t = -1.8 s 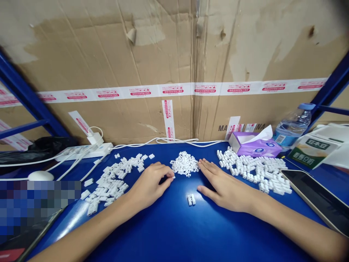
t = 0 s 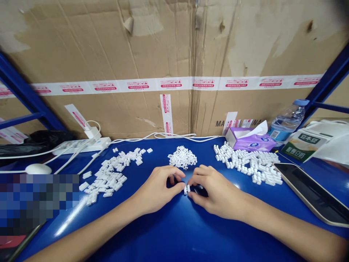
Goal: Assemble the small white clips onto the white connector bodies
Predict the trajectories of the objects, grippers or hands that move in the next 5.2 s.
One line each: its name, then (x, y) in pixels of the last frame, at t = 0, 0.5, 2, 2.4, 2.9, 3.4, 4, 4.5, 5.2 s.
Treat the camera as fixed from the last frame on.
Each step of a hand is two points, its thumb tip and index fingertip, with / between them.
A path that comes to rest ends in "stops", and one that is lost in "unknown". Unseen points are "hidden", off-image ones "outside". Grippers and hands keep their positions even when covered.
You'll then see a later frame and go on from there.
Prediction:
white connector body: (187, 190) (187, 188) (225, 166) hidden hidden hidden hidden hidden hidden
white connector body: (139, 162) (139, 162) (139, 162) (139, 162) (139, 162) (143, 162) (141, 165) (158, 176) (184, 181)
left hand: (183, 184)/(186, 181) (182, 197)/(186, 176) (183, 198)/(182, 175) (183, 199)/(182, 175) (151, 161)/(154, 157) (143, 164)/(144, 163) (143, 160)/(142, 162) (158, 178)/(158, 177) (173, 178)/(174, 165)
right hand: (190, 193)/(190, 191) (192, 200)/(186, 176) (220, 168)/(213, 161) (184, 206)/(185, 174) stops

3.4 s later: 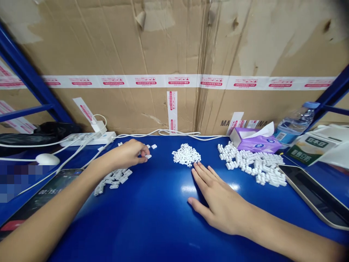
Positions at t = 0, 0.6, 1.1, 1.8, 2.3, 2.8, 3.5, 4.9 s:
white connector body: (148, 156) (146, 160) (163, 171) (188, 177) (188, 177) (188, 177) (188, 177) (189, 182)
small white clip: hidden hidden hidden hidden hidden hidden (200, 162) (190, 181)
left hand: (148, 159)/(149, 158) (149, 155)/(147, 157) (163, 173)/(163, 172) (178, 174)/(179, 161) (180, 186)/(179, 167) (180, 188)/(180, 168) (179, 187)/(187, 171) (187, 183)/(189, 182)

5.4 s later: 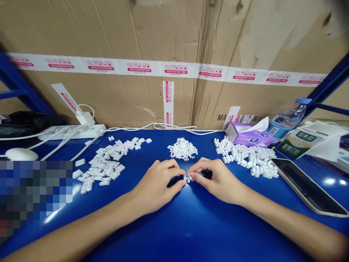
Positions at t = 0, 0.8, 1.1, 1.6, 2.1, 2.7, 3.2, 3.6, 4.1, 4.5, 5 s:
left hand: (184, 181)/(187, 180) (184, 181)/(187, 180) (184, 181)/(187, 180) (184, 181)/(188, 180) (184, 181)/(188, 179) (185, 181)/(188, 176) (176, 178)/(177, 162) (176, 177)/(177, 162) (172, 168)/(177, 163) (170, 164)/(175, 163) (172, 163)/(175, 165)
right hand: (191, 174)/(186, 179) (190, 174)/(187, 180) (191, 174)/(188, 180) (190, 174)/(187, 180) (190, 176)/(189, 179) (190, 175)/(188, 176) (197, 183)/(194, 160) (196, 185)/(195, 160) (196, 185)/(194, 160) (196, 185)/(194, 161) (196, 184)/(190, 167)

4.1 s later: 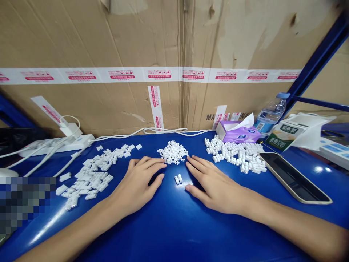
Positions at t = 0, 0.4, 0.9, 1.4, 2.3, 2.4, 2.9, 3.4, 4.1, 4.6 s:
small white clip: hidden (160, 169) (161, 169) (166, 170) (174, 180) stops
left hand: (162, 173)/(168, 168) (159, 169)/(165, 168) (161, 169)/(165, 170) (165, 171)/(168, 173) (175, 181)/(177, 185) (176, 181)/(177, 187) (174, 180)/(178, 185) (175, 182)/(178, 187) (175, 179)/(178, 184) (174, 177)/(177, 178)
right hand: (186, 188)/(184, 163) (186, 189)/(184, 163) (187, 187)/(180, 171) (183, 184)/(176, 174) (180, 185)/(176, 180) (180, 184)/(176, 180) (180, 184)/(177, 180) (180, 184)/(177, 180) (180, 184)/(177, 182) (181, 182)/(177, 178)

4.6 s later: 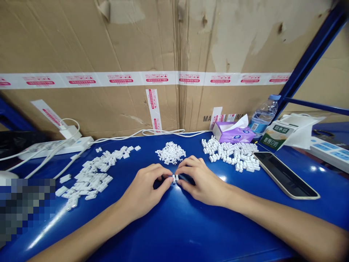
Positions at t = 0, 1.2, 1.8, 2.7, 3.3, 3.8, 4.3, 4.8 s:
white connector body: (175, 178) (176, 177) (176, 177) (181, 179) (205, 157) hidden hidden hidden
left hand: (171, 176)/(174, 177) (161, 184)/(162, 165) (162, 185)/(162, 165) (162, 184)/(162, 165) (162, 184)/(161, 165) (162, 184)/(162, 165) (150, 170)/(150, 163) (115, 163)/(115, 165)

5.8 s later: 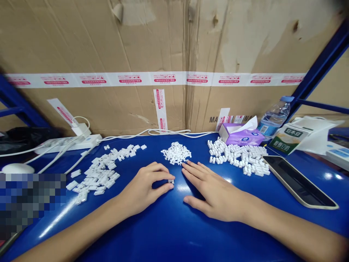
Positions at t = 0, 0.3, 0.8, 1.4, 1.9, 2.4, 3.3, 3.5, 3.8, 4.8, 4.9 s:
white connector body: (171, 181) (173, 178) (173, 176) (173, 176) (173, 176) (174, 177) (174, 176) (176, 176) stops
small white clip: hidden hidden hidden hidden hidden hidden (188, 167) (187, 168) (179, 167) (177, 171) (177, 171)
left hand: (173, 183)/(178, 180) (171, 182)/(174, 170) (172, 179)/(174, 177) (171, 179)/(173, 175) (171, 179)/(174, 177) (172, 178)/(175, 176) (172, 178)/(176, 177) stops
right hand: (184, 202)/(180, 170) (186, 200)/(180, 169) (188, 196)/(181, 170) (194, 169)/(189, 161) (189, 172)/(183, 168) (191, 167)/(186, 168) (192, 167)/(185, 167) (191, 167)/(185, 171) (181, 166)/(179, 171) (182, 170)/(176, 176) (183, 170)/(176, 176)

